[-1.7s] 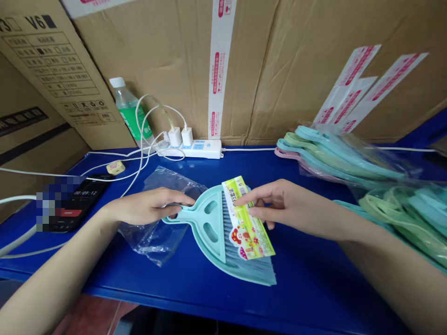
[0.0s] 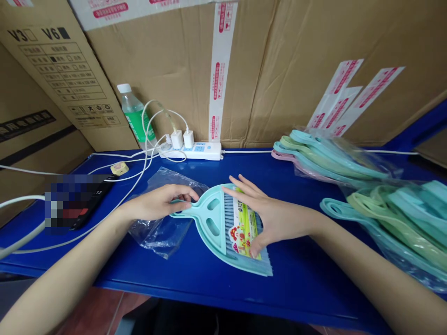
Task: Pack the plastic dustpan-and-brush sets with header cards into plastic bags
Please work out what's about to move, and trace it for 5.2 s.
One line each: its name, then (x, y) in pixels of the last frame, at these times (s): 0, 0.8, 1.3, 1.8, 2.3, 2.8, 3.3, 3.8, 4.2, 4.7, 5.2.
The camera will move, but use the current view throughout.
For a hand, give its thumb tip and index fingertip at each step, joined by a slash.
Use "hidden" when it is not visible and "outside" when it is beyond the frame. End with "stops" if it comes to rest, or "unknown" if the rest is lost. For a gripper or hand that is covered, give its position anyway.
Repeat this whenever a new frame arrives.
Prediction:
light blue dustpan-and-brush set: (224, 226) (224, 224) (227, 222) (228, 211) (236, 208) (238, 207) (235, 211) stops
yellow-green printed header card: (244, 226) (246, 225) (250, 223) (251, 211) (257, 206) stops
clear plastic bag: (165, 219) (165, 219) (165, 219) (165, 219) (165, 219) (168, 215) (172, 210) (178, 210) (179, 213) (180, 211) (178, 204)
left hand: (194, 205)/(201, 207) (197, 206)/(199, 207) (204, 201)/(199, 209) (203, 191)/(201, 200) (202, 184)/(202, 191) (183, 199)/(177, 192) (174, 195)/(181, 189) (182, 194)/(185, 190) (187, 194)/(187, 190) (196, 193)/(195, 185) (187, 194)/(180, 189)
right hand: (245, 259)/(220, 187) (243, 252)/(227, 191) (255, 190)/(247, 167) (248, 189)/(234, 186) (250, 196)/(243, 188) (253, 193)/(248, 186) (250, 196)/(244, 188) (249, 194)/(242, 185) (251, 193)/(247, 187) stops

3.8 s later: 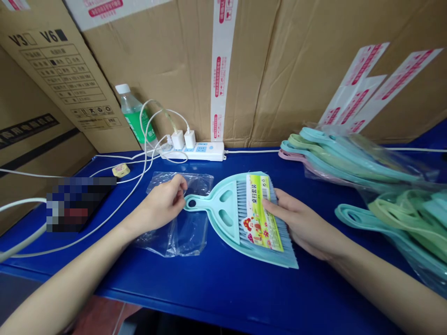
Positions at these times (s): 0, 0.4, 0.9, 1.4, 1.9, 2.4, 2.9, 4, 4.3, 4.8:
clear plastic bag: (177, 216) (178, 219) (178, 217) (177, 208) (179, 207) (184, 203) (189, 208) (195, 213) (195, 213) (205, 210)
left hand: (181, 198)/(184, 194) (186, 199)/(186, 195) (195, 198)/(194, 189) (186, 199)/(180, 192) (181, 205)/(186, 189) (179, 203)/(187, 185) (189, 206)/(203, 181) (170, 188)/(168, 196) (180, 191)/(183, 194) (188, 193)/(191, 194)
right hand: (253, 200)/(246, 189) (256, 198)/(251, 191) (254, 199)/(248, 191) (254, 199)/(251, 193) (256, 197)/(253, 191) (258, 196)/(252, 188) (256, 198)/(250, 191) (248, 198)/(246, 192) (255, 195)/(252, 190) (255, 194)/(254, 185)

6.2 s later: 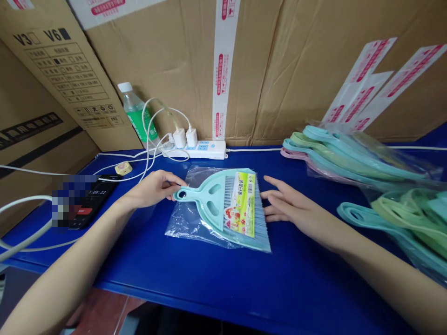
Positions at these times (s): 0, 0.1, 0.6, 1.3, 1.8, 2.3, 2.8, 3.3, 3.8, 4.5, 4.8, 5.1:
light blue dustpan-and-brush set: (224, 205) (220, 204) (203, 201) (216, 208) (217, 209) (215, 210) (215, 210) (215, 209) (215, 210) (214, 215) (216, 216) (217, 213)
yellow-green printed header card: (241, 205) (236, 204) (219, 203) (233, 209) (233, 211) (232, 211) (233, 210) (235, 210) (234, 209) (233, 216) (234, 217) (237, 208)
clear plastic bag: (213, 209) (213, 209) (213, 209) (230, 215) (232, 216) (231, 217) (231, 217) (231, 217) (231, 217) (230, 225) (232, 226) (234, 225)
left hand: (181, 190)/(188, 192) (178, 187)/(184, 191) (163, 180)/(171, 186) (182, 190)/(193, 194) (178, 190)/(192, 192) (174, 185)/(189, 188) (191, 194)/(199, 194) (196, 196)/(200, 192) (196, 197)/(204, 190) (198, 197)/(205, 189) (198, 196)/(206, 188) (239, 280)/(254, 251)
right hand: (258, 192)/(258, 173) (259, 193)/(257, 174) (257, 211)/(252, 201) (259, 205)/(246, 198) (259, 207)/(245, 201) (258, 207)/(240, 198) (253, 206)/(239, 196) (248, 209)/(239, 194) (255, 211)/(234, 217) (254, 210)/(242, 218) (252, 212)/(246, 222) (253, 211)/(245, 223)

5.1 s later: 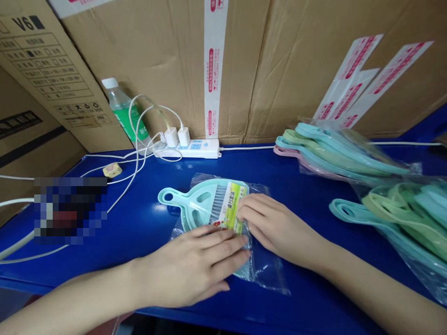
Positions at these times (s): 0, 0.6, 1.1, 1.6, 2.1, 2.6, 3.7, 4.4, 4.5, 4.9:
light blue dustpan-and-brush set: (211, 216) (212, 216) (212, 216) (212, 217) (212, 216) (207, 214) (204, 208) stops
yellow-green printed header card: (231, 209) (232, 211) (232, 213) (232, 214) (231, 214) (226, 217) (221, 219) (221, 214) stops
clear plastic bag: (228, 228) (229, 229) (229, 230) (229, 231) (229, 230) (222, 232) (214, 233) stops
left hand: (234, 286)/(249, 254) (230, 275)/(250, 258) (224, 277)/(249, 264) (224, 276)/(249, 263) (223, 275)/(248, 264) (205, 269)/(232, 271) (213, 259)/(225, 245) (215, 252)/(229, 237) (216, 250)/(229, 235) (219, 251)/(229, 234)
right hand: (247, 213)/(240, 225) (248, 194)/(240, 200) (258, 190)/(244, 196) (247, 197)/(242, 192) (240, 207)/(234, 195) (247, 202)/(237, 199) (251, 201)/(247, 210) (251, 205)/(240, 210) (251, 203)/(240, 208) (252, 199)/(243, 206)

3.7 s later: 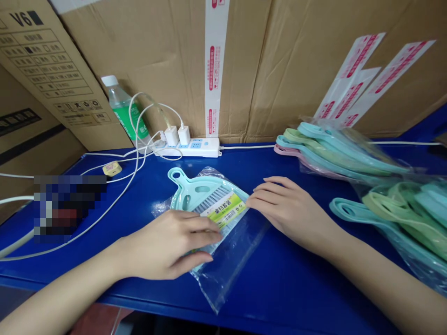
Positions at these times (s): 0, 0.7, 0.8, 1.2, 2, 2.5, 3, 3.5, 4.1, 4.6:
yellow-green printed header card: (221, 217) (222, 212) stops
left hand: (214, 257)/(226, 244) (216, 250)/(229, 235) (217, 248)/(229, 233) (220, 249)/(230, 233) (214, 242)/(232, 226) (209, 234)/(229, 224) (210, 235)/(228, 224) (217, 244)/(230, 228) (218, 246)/(231, 230) (216, 242)/(229, 227)
right hand: (252, 199)/(248, 209) (252, 204)/(241, 208) (252, 201)/(240, 207) (253, 198)/(244, 205) (256, 197)/(243, 202) (258, 198)/(245, 202) (256, 196)/(252, 204) (251, 196)/(247, 203) (244, 202)/(243, 209) (240, 208)/(240, 215)

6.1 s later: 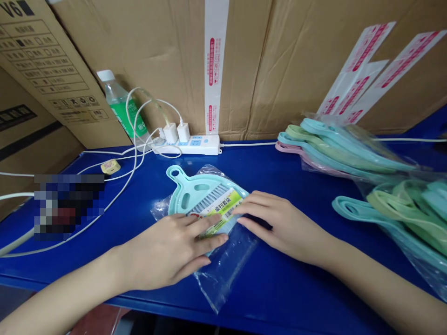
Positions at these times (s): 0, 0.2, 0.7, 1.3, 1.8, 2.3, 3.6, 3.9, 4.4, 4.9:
light blue dustpan-and-brush set: (202, 204) (202, 204) (207, 203) (211, 204) (212, 202) (215, 203) (214, 201) (213, 198) (210, 196) (206, 195)
yellow-green printed header card: (221, 210) (220, 212) (219, 219) (217, 221) (217, 220) (219, 221) (217, 220) (217, 216) (215, 213) (212, 209)
clear plastic bag: (212, 230) (212, 230) (215, 231) (220, 227) (220, 223) (221, 223) (215, 211) (215, 206) (212, 204) (208, 202)
left hand: (206, 257)/(227, 239) (203, 259)/(227, 240) (183, 254)/(220, 261) (194, 261)/(219, 253) (194, 259)/(195, 263) (186, 249)/(186, 264) (181, 225)/(193, 220) (180, 219)/(193, 217) (177, 224)/(199, 225) (181, 221)/(202, 219)
right hand: (239, 215)/(229, 220) (242, 204)/(237, 208) (248, 209)/(246, 211) (253, 223)/(254, 227) (253, 229)/(259, 236) (257, 234)/(263, 241) (246, 217)/(276, 236) (247, 215)/(270, 228) (252, 207)/(258, 214) (240, 221)/(224, 212)

